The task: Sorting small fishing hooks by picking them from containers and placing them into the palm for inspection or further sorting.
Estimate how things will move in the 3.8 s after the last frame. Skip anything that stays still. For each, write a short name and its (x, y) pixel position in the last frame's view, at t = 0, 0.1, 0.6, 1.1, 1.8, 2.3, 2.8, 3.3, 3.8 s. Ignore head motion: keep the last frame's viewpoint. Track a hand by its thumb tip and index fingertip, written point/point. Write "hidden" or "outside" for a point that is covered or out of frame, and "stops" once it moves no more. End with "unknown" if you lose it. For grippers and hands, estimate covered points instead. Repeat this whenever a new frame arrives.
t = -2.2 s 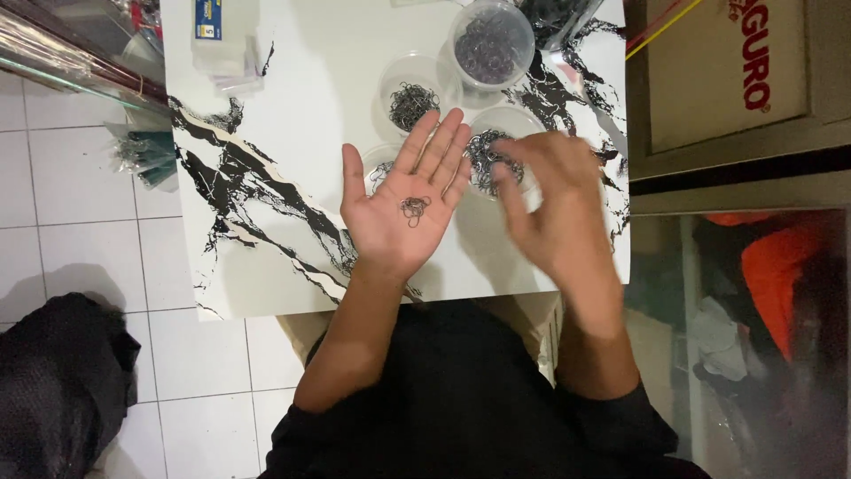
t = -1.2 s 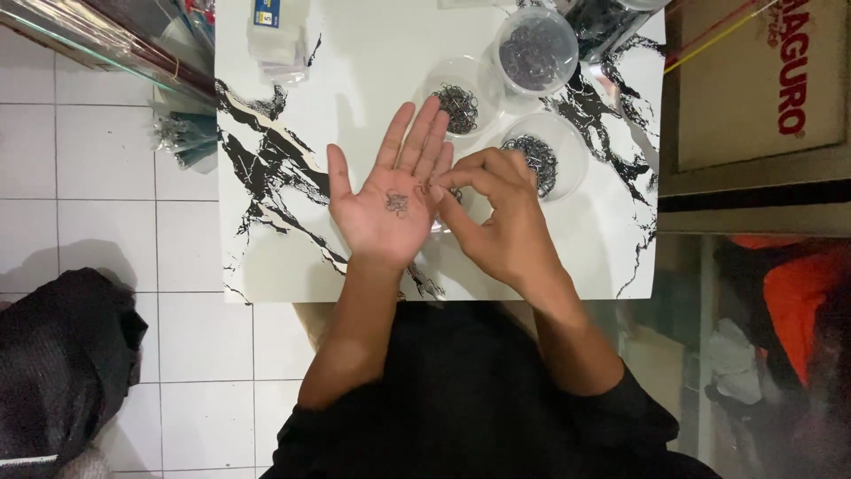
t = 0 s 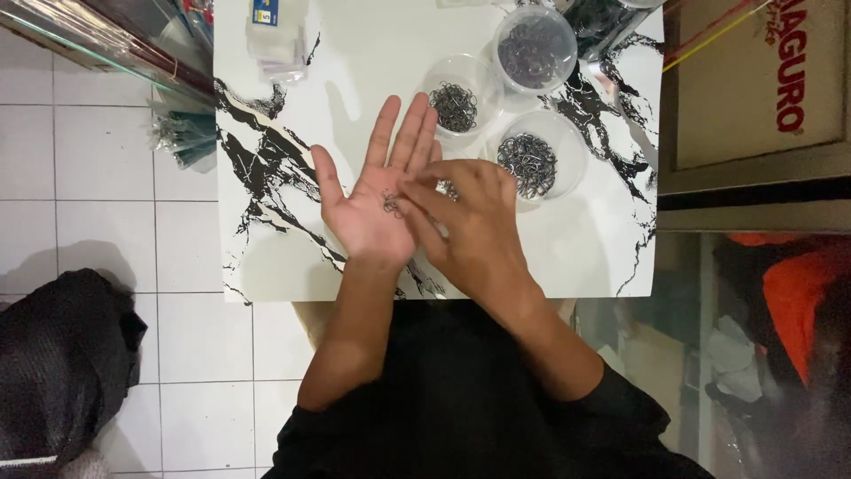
left hand: (315, 149)/(396, 101) (316, 148)/(400, 100) (320, 146)/(398, 101) (320, 145)/(397, 96) (322, 142)/(396, 96) (323, 143)/(395, 93) (310, 145)/(390, 98) (308, 158)/(389, 100) (311, 98)/(356, 64)
right hand: (401, 204)/(399, 187) (399, 200)/(395, 197) (418, 199)/(418, 192) (427, 205)/(426, 188) (449, 200)/(448, 195) (410, 211)/(406, 203) (444, 203)/(443, 178) (399, 206)/(397, 198) (453, 189)/(448, 174)

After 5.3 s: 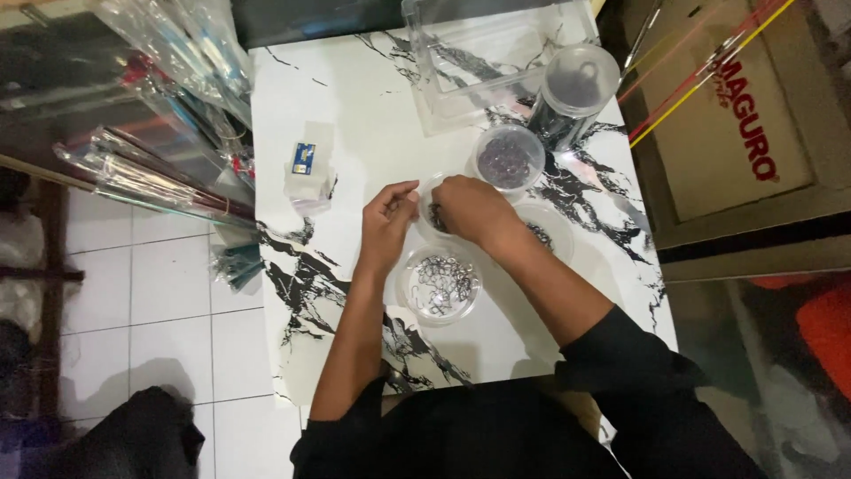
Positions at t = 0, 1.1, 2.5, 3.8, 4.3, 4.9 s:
tangled clump of dark fishing hooks: hidden hidden hidden (435, 213) (438, 221) (430, 257)
left hand: (414, 196)/(417, 185) (396, 189)/(411, 183) (395, 188)/(408, 181) (409, 179)/(445, 151) (406, 188)/(449, 158) (412, 221)/(447, 184)
right hand: (448, 212)/(448, 213) (446, 203)/(437, 196) (439, 204)/(432, 200) (445, 207)/(427, 201) (458, 236)/(442, 216) (443, 294)/(430, 274)

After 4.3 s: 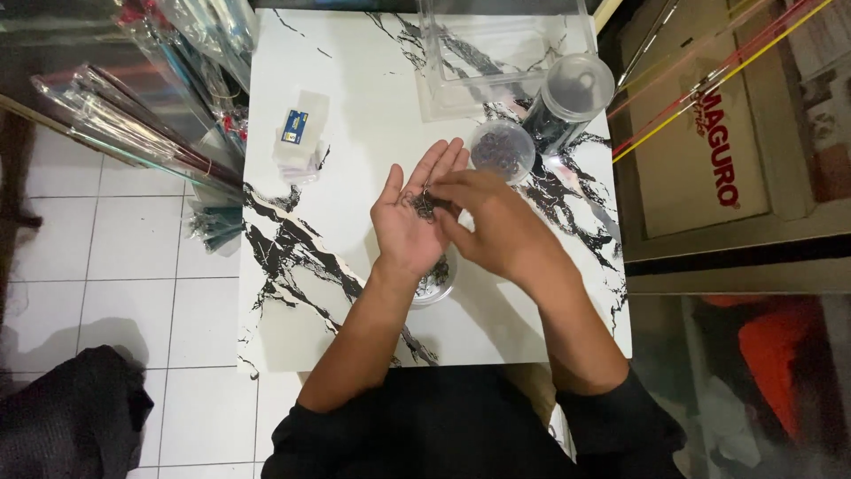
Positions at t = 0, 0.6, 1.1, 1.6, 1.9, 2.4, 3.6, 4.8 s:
tangled clump of dark fishing hooks: (424, 204) (413, 237) (414, 250) (416, 256) (416, 253) (420, 262) (443, 267) (443, 268)
left hand: (398, 166)/(443, 144) (400, 199)/(438, 169) (402, 208)/(437, 179) (402, 213)/(437, 182) (407, 216)/(442, 185) (414, 219)/(451, 191) (430, 225)/(466, 197) (431, 228)/(465, 198)
right hand: (444, 217)/(431, 197) (422, 271)/(412, 250) (419, 292)/(412, 276) (431, 281)/(424, 265) (420, 271)/(420, 258) (430, 266)/(422, 252) (498, 256)/(498, 247) (500, 253)/(499, 245)

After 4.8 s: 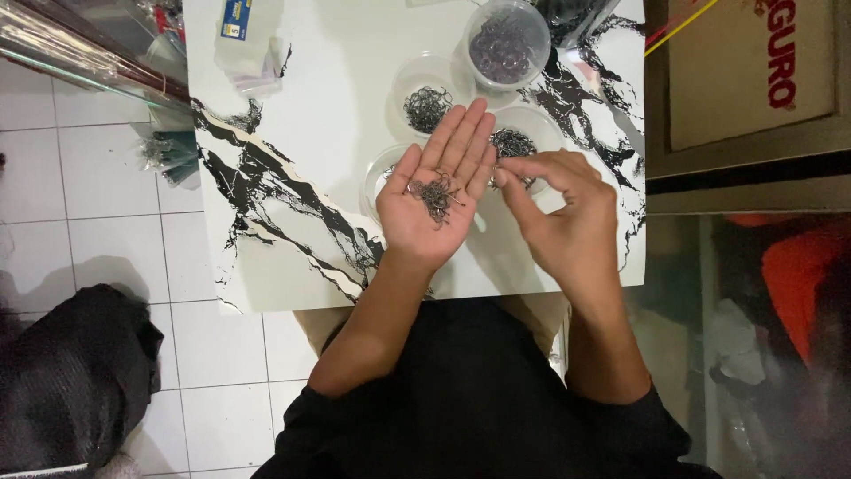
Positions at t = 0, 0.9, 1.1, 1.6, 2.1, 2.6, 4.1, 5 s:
left hand: (418, 148)/(459, 108) (420, 148)/(459, 106) (418, 149)/(460, 108) (420, 149)/(460, 107) (429, 148)/(471, 109) (420, 150)/(462, 109) (419, 148)/(463, 108) (430, 155)/(473, 118)
right hand: (502, 176)/(500, 166) (465, 205)/(465, 200) (465, 201)/(460, 194) (492, 186)/(490, 182) (499, 191)/(497, 174) (466, 210)/(465, 203) (533, 174)/(531, 165) (477, 205)/(473, 199)

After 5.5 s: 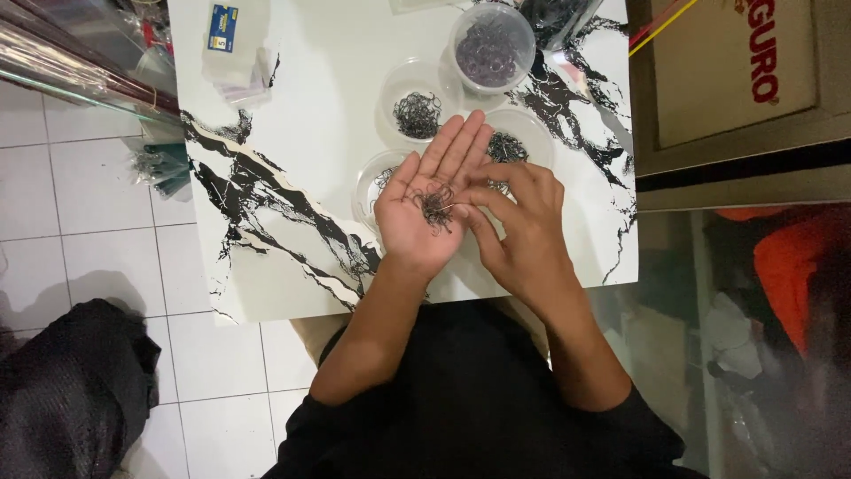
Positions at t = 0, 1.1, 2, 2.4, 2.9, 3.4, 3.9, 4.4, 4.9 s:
left hand: (414, 158)/(455, 118) (418, 157)/(458, 118) (417, 157)/(457, 119) (416, 158)/(457, 120) (414, 157)/(451, 118) (393, 150)/(461, 118) (409, 153)/(468, 121) (412, 152)/(469, 121) (420, 152)/(469, 122)
right hand: (463, 205)/(458, 202) (451, 208)/(460, 205) (447, 226)/(446, 226) (435, 237)/(436, 229) (432, 223)/(431, 218) (518, 182)/(526, 154) (459, 206)/(462, 193) (460, 203)/(454, 191) (497, 186)/(499, 174)

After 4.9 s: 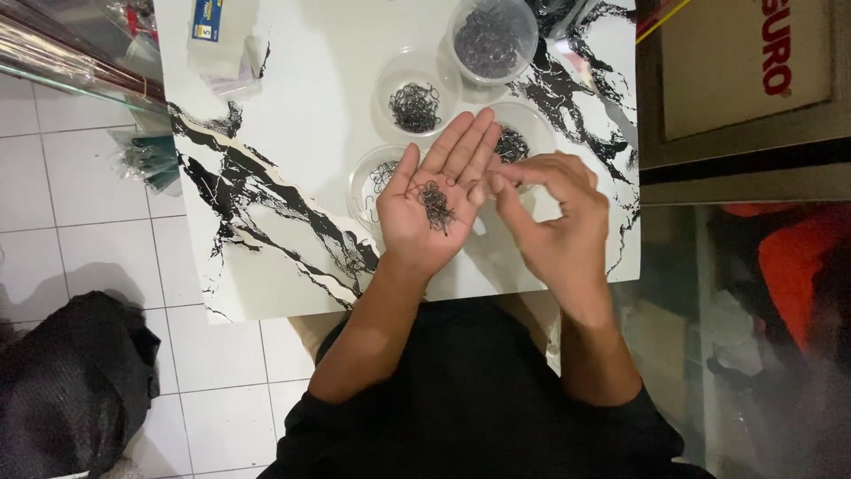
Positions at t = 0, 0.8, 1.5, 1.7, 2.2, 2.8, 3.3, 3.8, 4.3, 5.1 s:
tangled clump of dark fishing hooks: (435, 205) (436, 205) (432, 205) (437, 219) (445, 222) (565, 239) (602, 243) (619, 236) (633, 235) (614, 225)
left hand: (415, 148)/(467, 116) (410, 149)/(465, 116) (412, 146)/(469, 114) (425, 145)/(485, 122) (438, 148)/(493, 125) (583, 167)/(645, 167) (626, 174)/(681, 185) (635, 175)/(690, 179) (654, 183)/(706, 188) (625, 175)/(675, 168)
right hand: (495, 184)/(497, 173) (453, 192)/(454, 182) (441, 214)/(439, 206) (429, 205)/(421, 185) (448, 209)/(438, 189) (586, 229)/(587, 206) (637, 230)/(649, 216) (644, 253)/(664, 236) (679, 241)/(682, 226) (653, 252)/(661, 249)

